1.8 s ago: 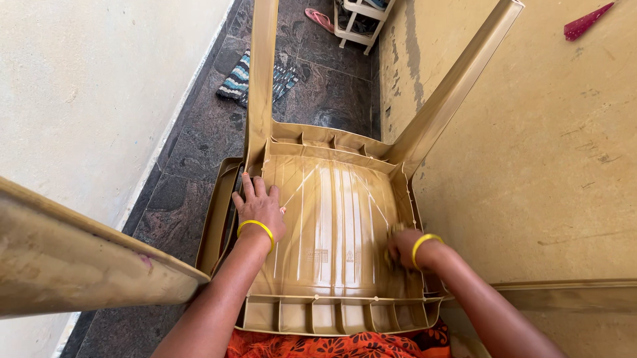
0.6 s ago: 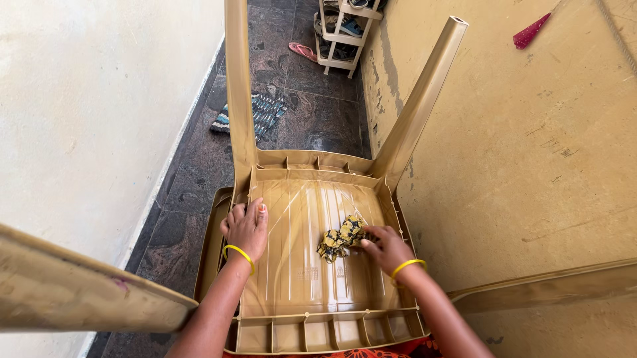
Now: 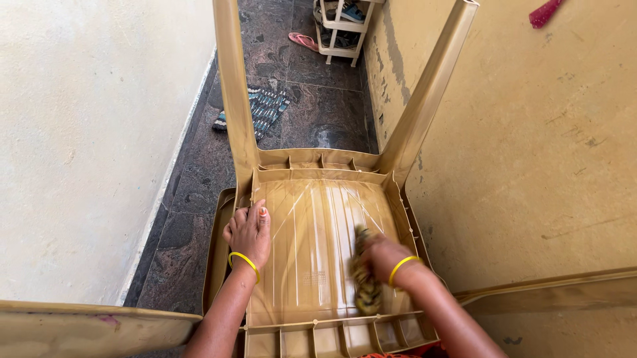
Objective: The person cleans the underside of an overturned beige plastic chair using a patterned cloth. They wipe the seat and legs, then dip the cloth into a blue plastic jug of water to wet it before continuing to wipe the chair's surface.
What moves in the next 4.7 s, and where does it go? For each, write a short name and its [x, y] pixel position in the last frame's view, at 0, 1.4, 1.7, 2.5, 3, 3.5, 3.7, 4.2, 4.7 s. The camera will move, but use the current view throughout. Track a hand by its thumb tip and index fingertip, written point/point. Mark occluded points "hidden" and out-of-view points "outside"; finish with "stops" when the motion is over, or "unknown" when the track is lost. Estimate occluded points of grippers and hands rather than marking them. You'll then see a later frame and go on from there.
yellow and black patterned cloth: [363, 273] [273, 297] [311, 298] [312, 248] [312, 248] [304, 240] [297, 232] [255, 185] [250, 185]
left hand: [264, 212]/[262, 201] [252, 211]/[252, 196] [252, 211]/[253, 195] [283, 213]/[266, 186] [428, 298]/[434, 270] [328, 267]/[314, 241] [316, 253]/[309, 245] [239, 177]/[238, 171] [241, 200]/[242, 189]
right hand: [376, 269]/[367, 269] [287, 312]/[269, 318] [336, 311]/[327, 322] [363, 189]/[350, 162] [493, 151]/[464, 122] [331, 221]/[330, 209] [339, 209]/[337, 203] [339, 209]/[337, 209] [338, 214]/[336, 214]

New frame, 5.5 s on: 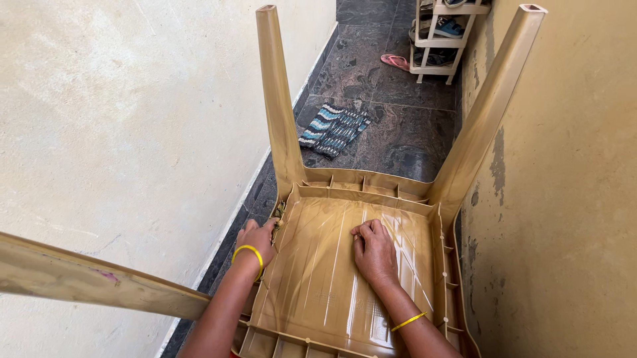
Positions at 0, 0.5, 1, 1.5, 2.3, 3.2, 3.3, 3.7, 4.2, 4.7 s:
yellow and black patterned cloth: [278, 214] [274, 222] [265, 257] [268, 270] [301, 229] [295, 110] [278, 43] [246, 34] [262, 191] [278, 188]
left hand: [266, 244]/[277, 221] [266, 237]/[270, 221] [254, 276]/[262, 253] [254, 259]/[258, 247] [286, 236]/[275, 217] [283, 242]/[274, 222] [284, 243]/[275, 223] [283, 244]/[275, 223] [284, 241]/[269, 216] [284, 247]/[258, 217]
right hand: [358, 238]/[356, 235] [361, 241]/[357, 240] [361, 242]/[357, 241] [360, 246]/[357, 244] [331, 241]/[326, 222] [301, 96]/[297, 96] [285, 35]/[284, 33] [258, 56]/[252, 48] [283, 201]/[274, 201] [279, 212]/[276, 219]

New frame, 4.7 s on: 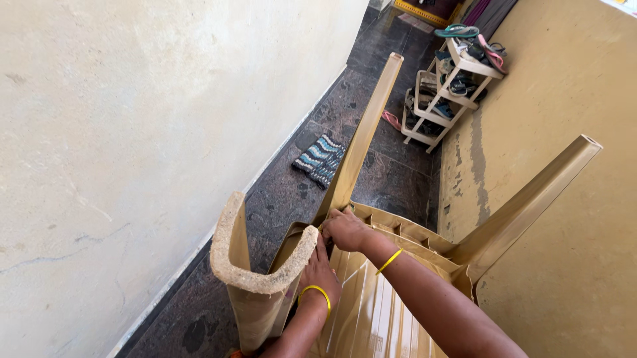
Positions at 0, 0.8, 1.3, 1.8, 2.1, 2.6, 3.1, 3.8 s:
yellow and black patterned cloth: [337, 210] [348, 210] [383, 220] [358, 217] [402, 212] [414, 232] [413, 230] [449, 257]
left hand: [333, 272]/[314, 234] [333, 273]/[324, 243] [331, 274]/[323, 244] [330, 273]/[322, 243] [331, 272]/[322, 243] [329, 273]/[323, 238] [365, 288]/[362, 260] [364, 289]/[360, 261]
right hand: [335, 235]/[327, 240] [346, 215]/[351, 212] [362, 206]/[368, 210] [360, 217]/[365, 218] [392, 198]/[395, 209] [409, 211]/[414, 221] [421, 234]/[416, 230] [441, 250]/[446, 252]

